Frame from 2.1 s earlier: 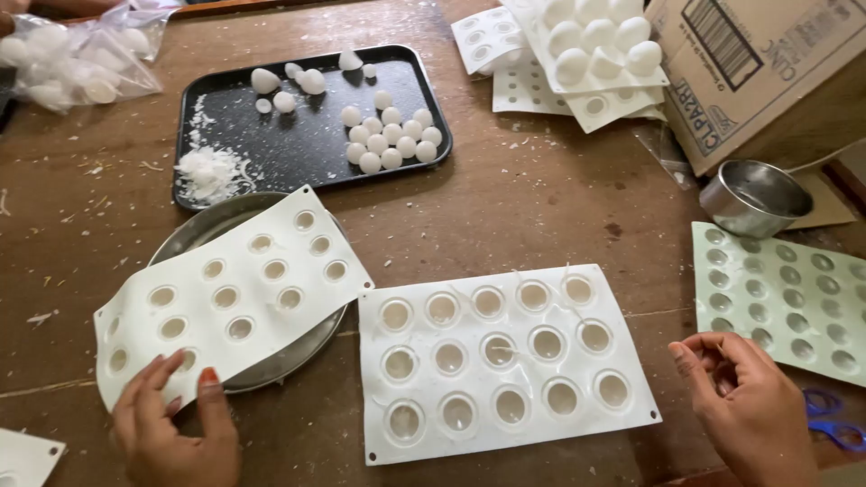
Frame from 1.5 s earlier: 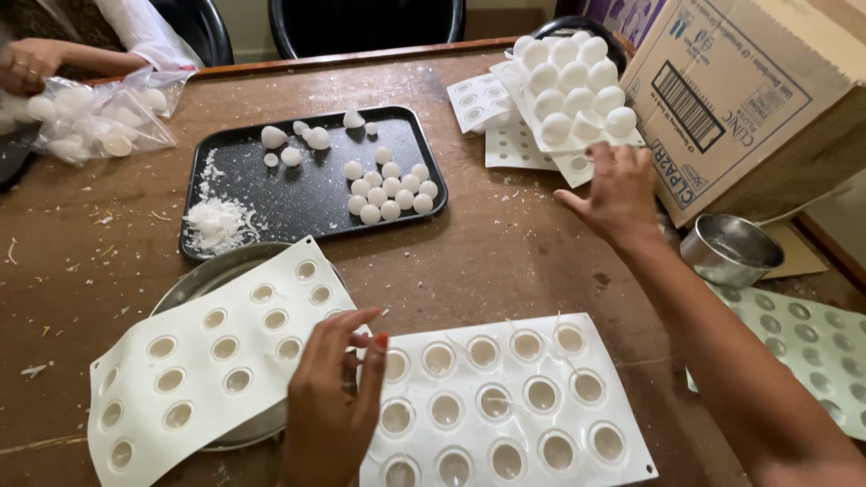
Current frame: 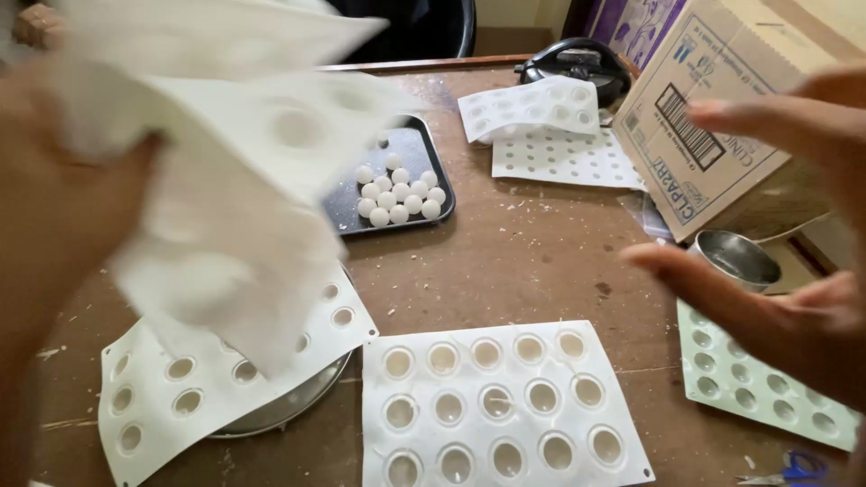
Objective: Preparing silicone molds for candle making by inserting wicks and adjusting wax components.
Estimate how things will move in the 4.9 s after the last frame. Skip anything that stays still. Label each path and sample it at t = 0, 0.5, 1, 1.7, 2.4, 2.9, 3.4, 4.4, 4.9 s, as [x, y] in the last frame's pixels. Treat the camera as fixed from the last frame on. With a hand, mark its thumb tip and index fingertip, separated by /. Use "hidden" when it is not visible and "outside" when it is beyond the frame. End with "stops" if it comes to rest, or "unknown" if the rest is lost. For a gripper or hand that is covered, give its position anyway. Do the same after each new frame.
stack of white silicone molds: [223, 176] [110, 210] [50, 228] outside stops
wooden toothpick: hidden hidden [617, 327] [607, 364] [435, 360] [475, 324] [443, 363] [429, 360] [430, 363]
right hand: [630, 271]/[690, 128] [639, 347]/[650, 324] [618, 340]/[610, 334] [617, 383]/[610, 371] [455, 381]/[448, 361] [487, 343]/[488, 336] [457, 375]/[456, 365] [435, 378]/[439, 362] [440, 378]/[442, 361]

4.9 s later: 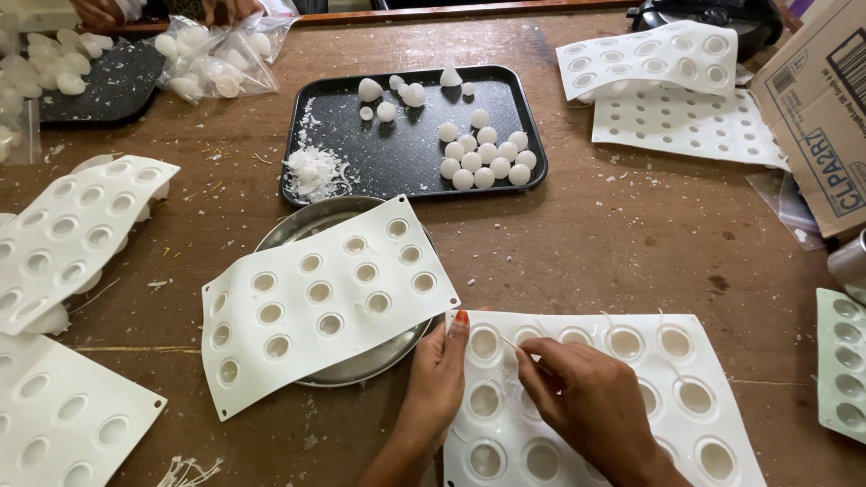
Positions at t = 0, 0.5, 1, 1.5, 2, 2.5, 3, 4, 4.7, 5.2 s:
wooden toothpick: [511, 344] [513, 342] [513, 341] [512, 333] [512, 332] [487, 314] [484, 316] [470, 334] [492, 343] [506, 349]
left hand: [459, 316]/[495, 323] [469, 319]/[498, 316] [467, 320]/[495, 319] [477, 319]/[492, 332] [473, 318]/[503, 331] [464, 315]/[498, 336] [463, 315]/[497, 329] [454, 314]/[491, 327] [474, 318]/[505, 313] [472, 316]/[505, 314]
right hand: [522, 361]/[525, 343] [521, 362]/[525, 341] [526, 362]/[528, 341] [536, 350]/[529, 331] [529, 348]/[521, 330] [510, 327]/[505, 314] [500, 322]/[491, 311] [481, 328]/[466, 330] [519, 332]/[511, 327] [526, 345]/[514, 338]

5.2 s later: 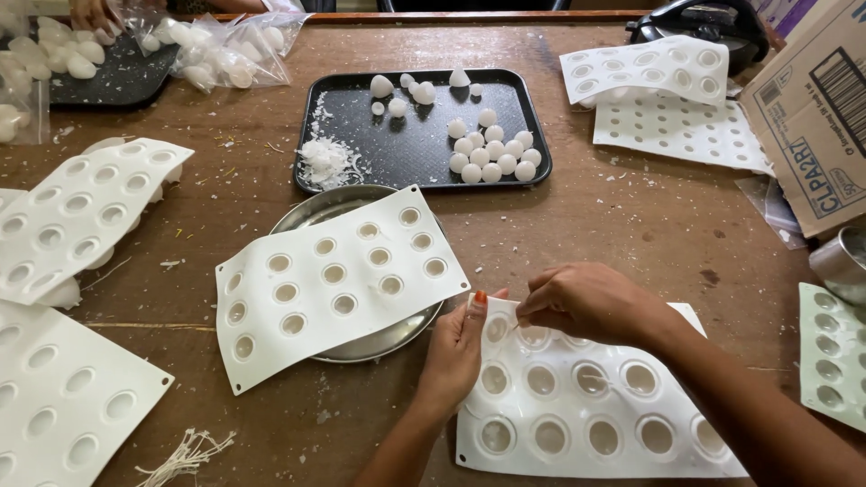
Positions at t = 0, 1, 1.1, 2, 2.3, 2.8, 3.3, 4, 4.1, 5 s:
wooden toothpick: [511, 329] [503, 340] [502, 344] [489, 340] [490, 344] [489, 343] [486, 339] [513, 315] stops
left hand: [481, 296]/[510, 297] [464, 289]/[503, 297] [462, 293]/[500, 300] [461, 293]/[495, 308] [463, 296]/[496, 312] [465, 296]/[493, 318] [462, 293]/[495, 315] [465, 295]/[496, 297] stops
right hand: [531, 325]/[518, 319] [518, 344]/[513, 332] [517, 349]/[513, 339] [501, 362]/[499, 342] [499, 362]/[500, 345] [502, 366]/[498, 341] [501, 362]/[495, 338] [526, 327]/[529, 323] [513, 329]/[518, 322] [505, 322]/[509, 308]

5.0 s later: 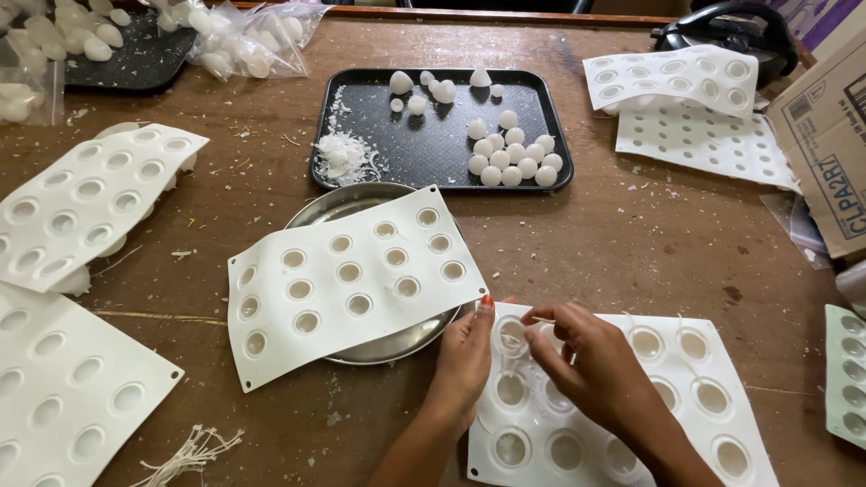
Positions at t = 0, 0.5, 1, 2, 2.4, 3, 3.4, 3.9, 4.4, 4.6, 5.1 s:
wooden toothpick: [532, 325] [522, 339] [530, 336] [523, 346] [521, 366] [508, 351] [557, 318] [585, 276] [591, 283] stops
left hand: [483, 302]/[517, 311] [489, 304]/[520, 306] [481, 299]/[519, 304] [477, 305]/[505, 320] [487, 303]/[495, 296] [475, 307]/[510, 300] [441, 295]/[455, 304] [450, 304]/[466, 304] [458, 306]/[472, 303] stops
right hand: [526, 333]/[529, 318] [510, 350]/[520, 341] [520, 346]/[514, 329] [515, 359]/[505, 336] [523, 361]/[509, 337] [500, 360]/[478, 343] [552, 321]/[545, 332] [597, 280]/[586, 279] [547, 344]/[530, 331] [541, 354]/[510, 326] [527, 368]/[505, 345]

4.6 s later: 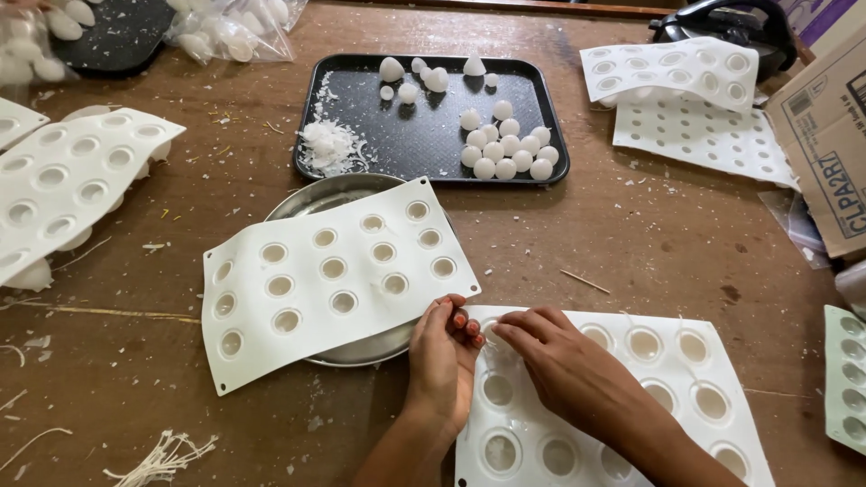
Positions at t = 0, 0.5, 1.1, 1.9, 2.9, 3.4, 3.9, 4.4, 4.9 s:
left hand: [443, 303]/[459, 303] [445, 306]/[460, 304] [447, 304]/[460, 304] [449, 304]/[463, 306] [455, 309]/[471, 309] [458, 310]/[472, 311] [461, 309]/[475, 313] [465, 312]/[503, 301] [488, 321]/[532, 309]
right hand: [531, 356]/[499, 326] [517, 371]/[494, 347] [512, 394]/[500, 363] [539, 401]/[518, 376] [533, 389]/[503, 356] [529, 396]/[513, 346] [551, 423]/[515, 377] [530, 377]/[526, 361] [515, 369]/[513, 346]

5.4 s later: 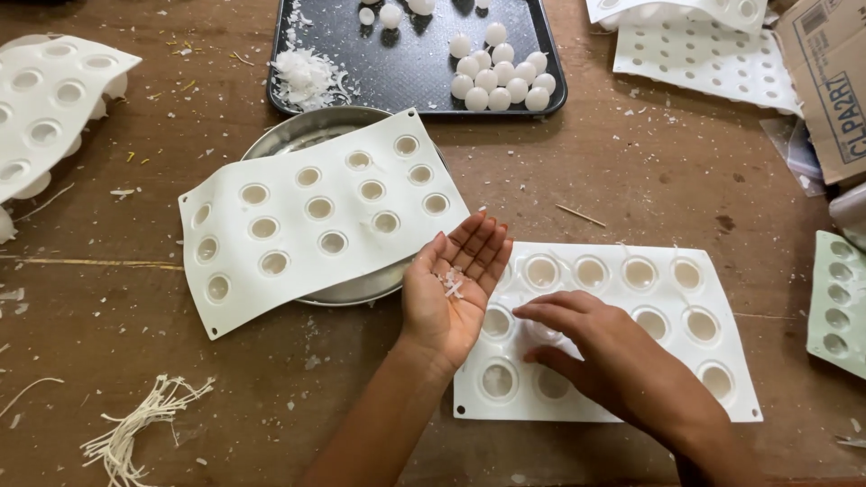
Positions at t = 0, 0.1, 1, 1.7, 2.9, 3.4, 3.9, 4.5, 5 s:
left hand: [441, 237]/[478, 219] [444, 238]/[482, 220] [481, 252]/[528, 245] [436, 237]/[473, 217] [445, 238]/[481, 221] [437, 235]/[470, 217] stops
right hand: [534, 354]/[514, 311] [527, 362]/[508, 324] [506, 303]/[493, 263] [540, 369]/[490, 316] [503, 348]/[491, 334] [503, 344]/[495, 333] [500, 346]/[492, 325] [491, 350]/[484, 332] [513, 358]/[512, 356]

